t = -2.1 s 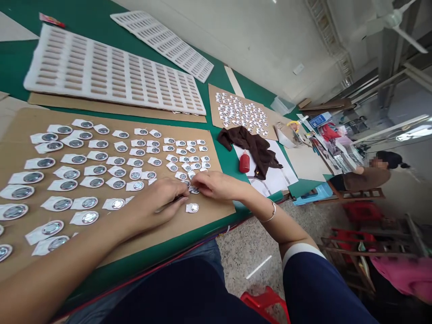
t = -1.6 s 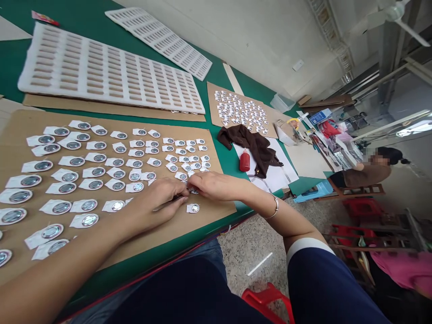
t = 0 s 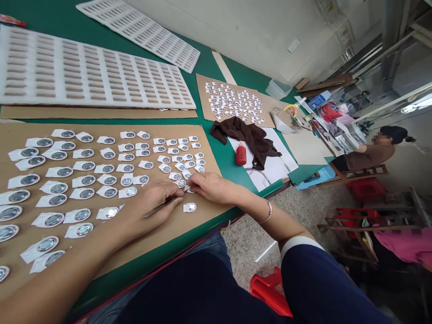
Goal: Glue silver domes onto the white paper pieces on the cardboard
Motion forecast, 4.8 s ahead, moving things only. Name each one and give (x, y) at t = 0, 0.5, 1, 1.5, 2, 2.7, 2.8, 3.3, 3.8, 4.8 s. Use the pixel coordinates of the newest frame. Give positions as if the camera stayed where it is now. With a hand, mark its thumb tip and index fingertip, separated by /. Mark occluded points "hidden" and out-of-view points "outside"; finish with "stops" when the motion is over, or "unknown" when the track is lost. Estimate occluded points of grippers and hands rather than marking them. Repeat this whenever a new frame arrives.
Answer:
red squeeze glue bottle: (241, 155) (241, 155) (241, 155) (241, 155) (241, 155) (253, 155) (270, 149) (234, 148) (236, 149) (208, 165)
metal tweezers: (163, 204) (144, 196) (145, 187) (146, 190) (131, 182) (142, 192) (155, 193) (162, 211) (163, 212) (184, 229)
left hand: (181, 198)/(182, 201) (171, 186)/(172, 184) (162, 180)/(165, 181) (154, 183)/(162, 184) (157, 173)/(155, 172) (175, 176)/(171, 172) (185, 181)/(183, 179) (183, 197)/(188, 196) (183, 200)/(186, 199) (185, 209)/(191, 217)
right hand: (192, 188)/(191, 189) (195, 189)/(192, 190) (194, 191)/(194, 192) (192, 191)/(193, 190) (230, 162)/(228, 158) (249, 156)/(248, 145) (258, 151)/(265, 136) (238, 138)/(225, 142) (238, 141)/(228, 144) (193, 167)/(197, 169)

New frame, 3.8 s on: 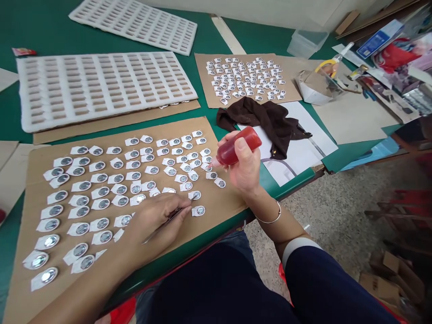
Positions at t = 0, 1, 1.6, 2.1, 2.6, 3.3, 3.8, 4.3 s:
red squeeze glue bottle: (237, 147) (205, 169) (196, 174) (196, 174) (196, 173) (197, 171) (198, 169) (199, 168)
metal tweezers: (166, 222) (189, 239) (194, 240) stops
left hand: (186, 207)/(190, 206) (188, 218)/(196, 225) (192, 218)/(199, 217) (195, 216)/(200, 219) stops
right hand: (236, 138)/(228, 140) (185, 176)/(196, 174) (175, 187)/(189, 179) (174, 188)/(190, 178) (176, 185)/(189, 177) (176, 181)/(191, 176) (179, 179)/(191, 173) (179, 179)/(193, 170)

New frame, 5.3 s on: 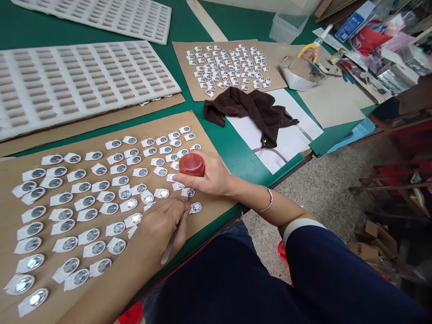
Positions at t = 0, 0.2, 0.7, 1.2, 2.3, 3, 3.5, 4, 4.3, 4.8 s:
red squeeze glue bottle: (192, 167) (192, 166) (219, 181) (209, 192) (209, 189) (212, 185) (213, 184) (213, 183) (214, 182) (224, 173)
metal tweezers: (175, 232) (169, 226) (164, 187) (160, 185) stops
left hand: (186, 208)/(190, 216) (184, 207)/(188, 210) (185, 195)/(180, 196) stops
right hand: (170, 182)/(183, 169) (170, 180)/(182, 169) (204, 190)/(212, 167) (193, 199)/(201, 187) (192, 197)/(201, 187) (195, 192)/(205, 183) (195, 190)/(205, 182) (197, 188)/(205, 180) (197, 187)/(205, 179) (212, 170)/(217, 168)

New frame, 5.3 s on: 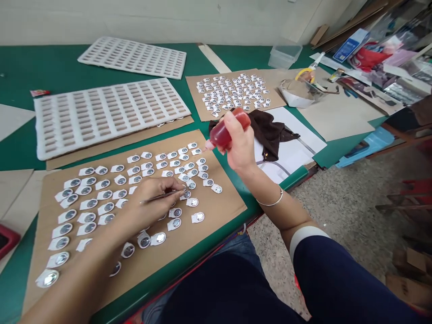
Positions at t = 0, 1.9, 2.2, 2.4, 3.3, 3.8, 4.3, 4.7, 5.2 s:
red squeeze glue bottle: (228, 129) (208, 146) (201, 151) (196, 158) stops
metal tweezers: (162, 196) (170, 195) (176, 204) (189, 219) stops
left hand: (183, 191)/(183, 193) (185, 189)/(187, 193) (187, 195)/(188, 202) (187, 203)/(192, 211) (190, 201)/(194, 207) (191, 200)/(194, 208) stops
right hand: (227, 112)/(219, 124) (200, 137)/(203, 142) (188, 148)/(197, 148) (180, 161)/(191, 157) (177, 167)/(187, 163) (178, 165)/(188, 161) stops

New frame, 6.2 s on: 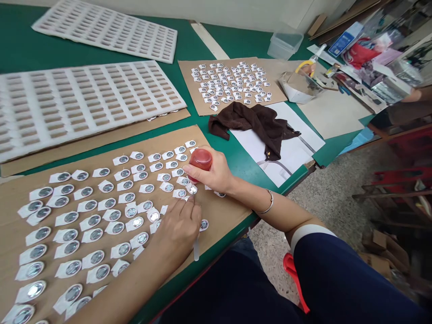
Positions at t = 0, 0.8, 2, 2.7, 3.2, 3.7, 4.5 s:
red squeeze glue bottle: (200, 162) (201, 163) (209, 163) (217, 195) stops
metal tweezers: (196, 229) (190, 229) hidden (161, 182) stops
right hand: (181, 169)/(192, 162) (183, 169)/(194, 162) (190, 172)/(200, 159) (203, 200)/(209, 188) (199, 203)/(205, 188) stops

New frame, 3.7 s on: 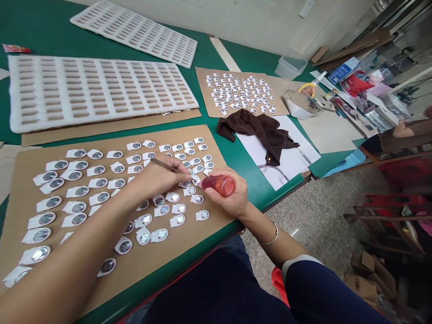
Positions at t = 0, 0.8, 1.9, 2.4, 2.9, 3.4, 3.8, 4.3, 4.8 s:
red squeeze glue bottle: (219, 184) (221, 185) (223, 183) (224, 183) (224, 186) (221, 185) (229, 170) (218, 157) (215, 159)
right hand: (205, 191)/(212, 177) (207, 190)/(214, 179) (210, 186)/(216, 178) (211, 186)/(218, 177) (211, 188)/(218, 179) (208, 189)/(215, 179) (220, 168)/(223, 162) (207, 150)/(213, 153) (201, 156)/(210, 156)

